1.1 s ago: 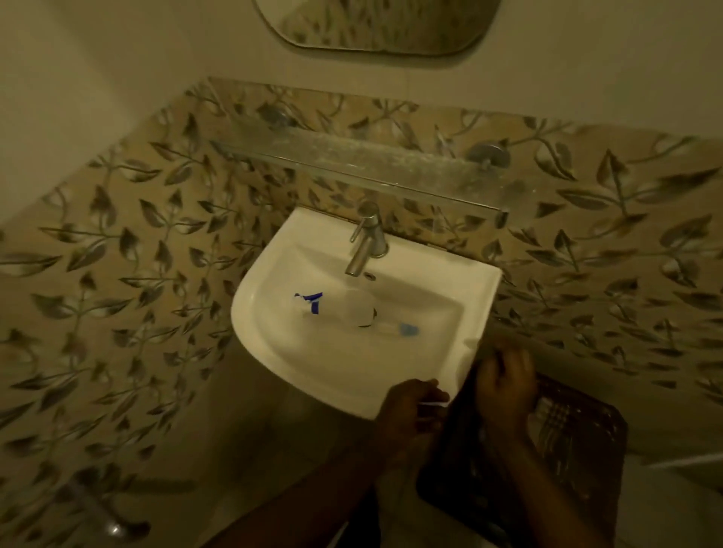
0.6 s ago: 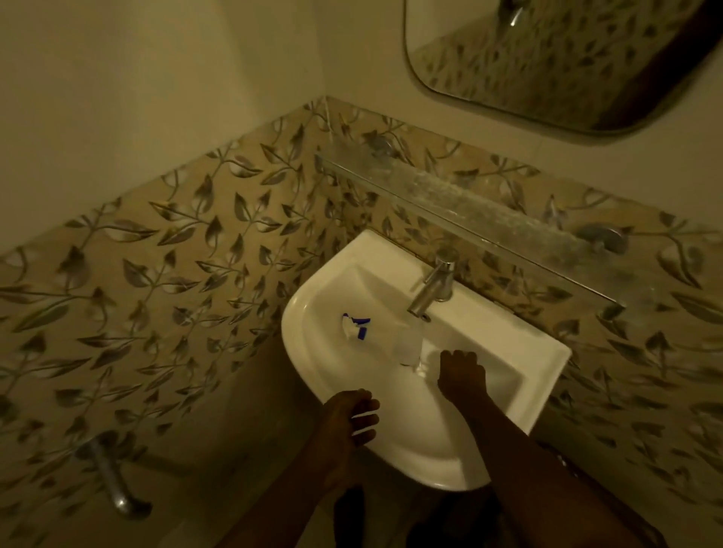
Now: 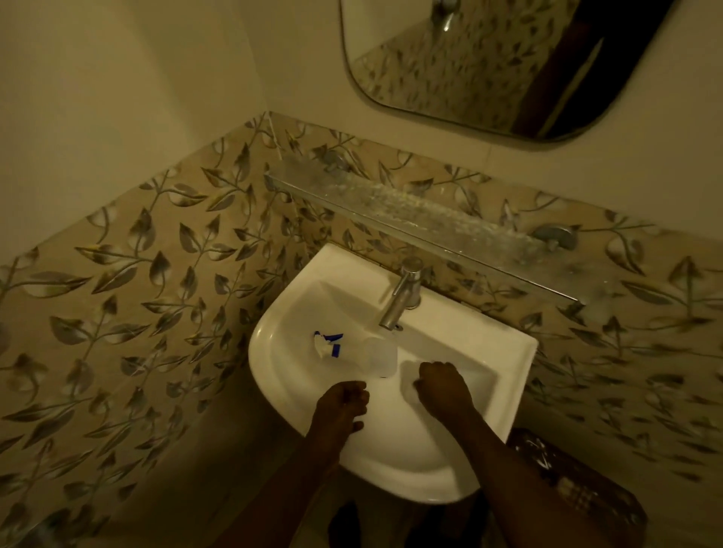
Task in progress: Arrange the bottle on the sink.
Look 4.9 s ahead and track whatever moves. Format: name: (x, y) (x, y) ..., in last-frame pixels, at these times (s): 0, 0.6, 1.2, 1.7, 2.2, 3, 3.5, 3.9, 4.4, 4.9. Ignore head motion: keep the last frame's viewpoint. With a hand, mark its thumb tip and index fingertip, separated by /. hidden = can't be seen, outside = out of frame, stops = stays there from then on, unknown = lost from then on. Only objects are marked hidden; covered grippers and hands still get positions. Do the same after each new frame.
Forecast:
small clear bottle with blue cap: (423, 370) (440, 359) (455, 308) (447, 309) (447, 309) (447, 309) (447, 309) (447, 308) (443, 315) (379, 325)
white spray bottle with blue trigger: (364, 356) (364, 356) (364, 356) (364, 356) (369, 350) (335, 263) (363, 256) (345, 253) stops
left hand: (367, 397)/(364, 386) (446, 378)/(438, 359) (371, 381)/(366, 371) (369, 359)/(358, 364) (375, 338)/(363, 346) (343, 254)/(318, 249) (380, 264)/(354, 246) (361, 259)/(338, 244) (346, 263)/(329, 255) (377, 347)/(376, 324)
right hand: (419, 376)/(425, 377) (432, 371)/(443, 354) (444, 315)/(459, 305) (446, 323)/(472, 311) (480, 388)/(480, 374) (418, 371)/(414, 360) (452, 359)/(461, 339) (438, 323)/(461, 303) (433, 325)/(448, 311) (380, 342)/(379, 308)

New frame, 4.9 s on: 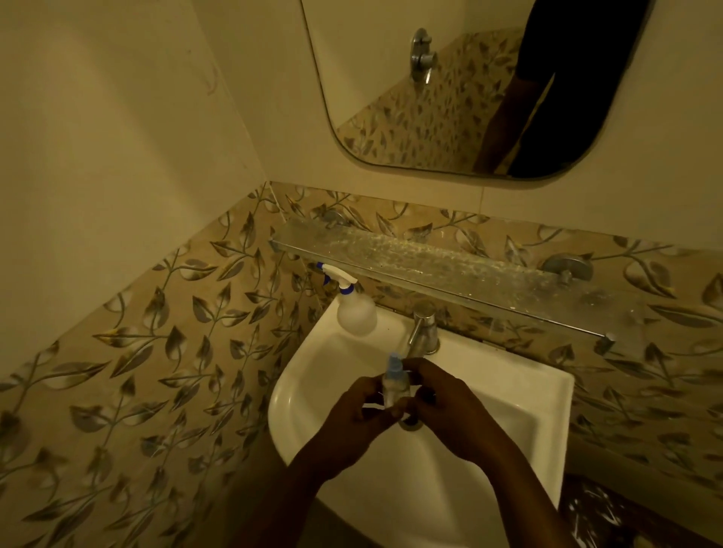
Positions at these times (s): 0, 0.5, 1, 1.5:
small clear bottle with blue cap: (395, 382) (367, 344) (391, 324) (389, 322)
left hand: (398, 404)/(394, 378) (395, 356)/(375, 341) (407, 331)/(393, 332) (407, 333)/(387, 331)
right hand: (400, 399)/(393, 364) (425, 410)/(426, 376) (490, 513)/(502, 526) (471, 487)/(475, 497)

